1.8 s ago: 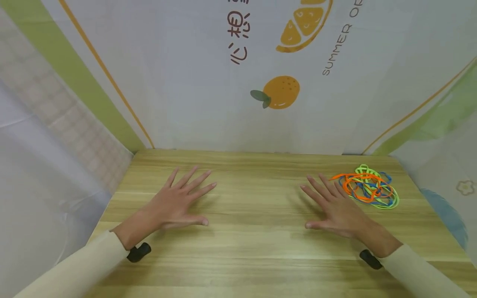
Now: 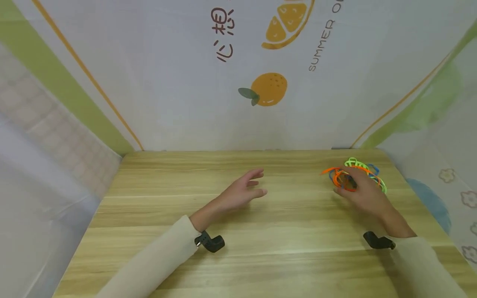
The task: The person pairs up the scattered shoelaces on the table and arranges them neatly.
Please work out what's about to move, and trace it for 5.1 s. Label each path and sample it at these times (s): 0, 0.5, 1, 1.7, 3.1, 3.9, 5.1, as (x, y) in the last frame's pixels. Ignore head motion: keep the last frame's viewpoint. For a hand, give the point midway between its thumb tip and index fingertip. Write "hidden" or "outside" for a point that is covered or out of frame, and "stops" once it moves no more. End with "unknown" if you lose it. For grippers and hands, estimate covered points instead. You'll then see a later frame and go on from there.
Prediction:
tangled bunch of colorful shoelaces: (359, 175) (353, 178) (352, 177) (322, 186) (278, 215) (259, 231) (257, 232)
left hand: (261, 179) (290, 174) (309, 179) (300, 185) (255, 211) (234, 225) (225, 229)
right hand: (333, 178) (360, 177) (356, 179) (327, 189) (281, 214) (264, 229) (273, 222)

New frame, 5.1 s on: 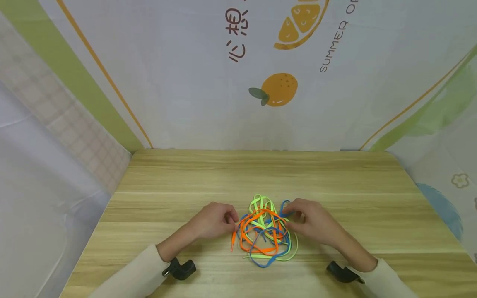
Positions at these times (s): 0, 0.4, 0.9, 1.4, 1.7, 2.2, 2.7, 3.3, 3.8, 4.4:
orange shoelace: (257, 218) (257, 218) (258, 217) (258, 216) (261, 218) (262, 217) (264, 216) (267, 214) (267, 212) (266, 210)
left hand: (232, 227) (233, 229) (231, 229) (229, 226) (226, 222) (219, 212) (210, 208) (201, 206) (192, 204) (181, 198)
right hand: (281, 222) (276, 220) (275, 221) (277, 222) (280, 223) (282, 226) (290, 228) (300, 226) (311, 226) (318, 227)

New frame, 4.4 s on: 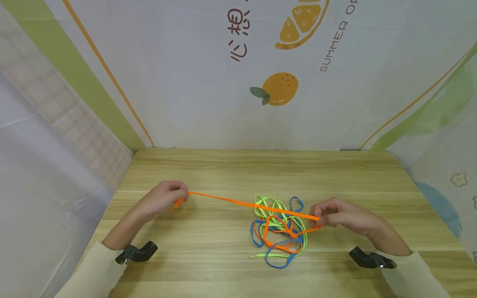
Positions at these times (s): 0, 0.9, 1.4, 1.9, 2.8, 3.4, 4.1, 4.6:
orange shoelace: (267, 209) (261, 204) (260, 197) (263, 195) (271, 193) (270, 188) (270, 179) (270, 172)
left hand: (183, 197) (163, 187) (160, 189) (157, 193) (164, 190) (162, 188) (163, 181) (168, 172)
right hand: (319, 225) (328, 220) (342, 212) (356, 207) (372, 199) (371, 193) (368, 181) (364, 175)

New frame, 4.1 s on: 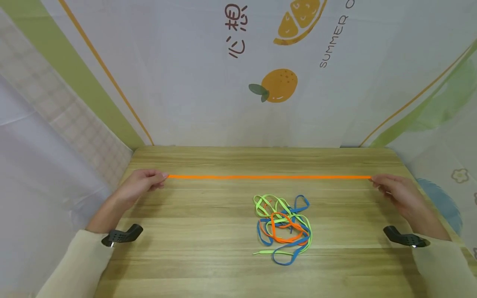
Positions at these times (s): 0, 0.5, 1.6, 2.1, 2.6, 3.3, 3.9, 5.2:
orange shoelace: (269, 177) (269, 170) (269, 157) (270, 154) (269, 156) (267, 159) stops
left hand: (163, 179) (167, 170) (177, 156) (181, 152) (183, 153) (183, 155) (183, 159) (170, 162)
right hand: (368, 179) (364, 173) (354, 159) (352, 156) (347, 156) (342, 158) (340, 160) (350, 166)

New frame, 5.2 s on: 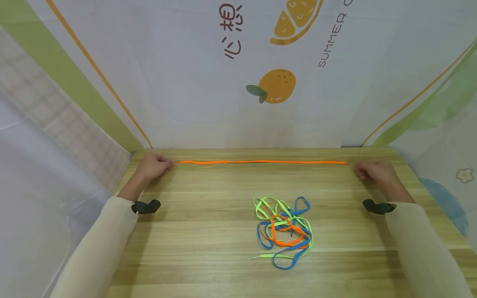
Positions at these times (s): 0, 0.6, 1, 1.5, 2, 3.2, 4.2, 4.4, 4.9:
orange shoelace: (285, 239) (285, 239) (285, 239) (285, 239) (285, 239) (282, 239) (261, 223) (257, 222) (249, 223)
left hand: (168, 165) (185, 176) (214, 193) (246, 221) (261, 236) (253, 239) (217, 224) (211, 219) (201, 202)
right hand: (351, 166) (341, 180) (318, 191) (290, 204) (274, 205) (272, 212) (289, 209) (290, 209) (287, 205)

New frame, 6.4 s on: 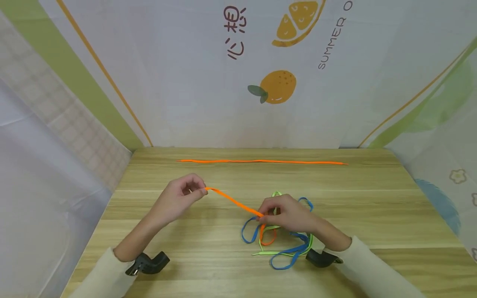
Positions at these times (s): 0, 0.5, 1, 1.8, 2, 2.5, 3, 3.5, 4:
orange shoelace: (257, 214) (262, 207) (260, 202) (254, 195) (253, 193) (253, 191) (253, 186) (254, 183) (257, 182)
left hand: (202, 194) (190, 193) (180, 190) (166, 185) (163, 184) (156, 180) (149, 177) (148, 178) (151, 181)
right hand: (256, 224) (271, 218) (280, 214) (294, 205) (300, 206) (312, 204) (329, 199) (343, 193) (357, 190)

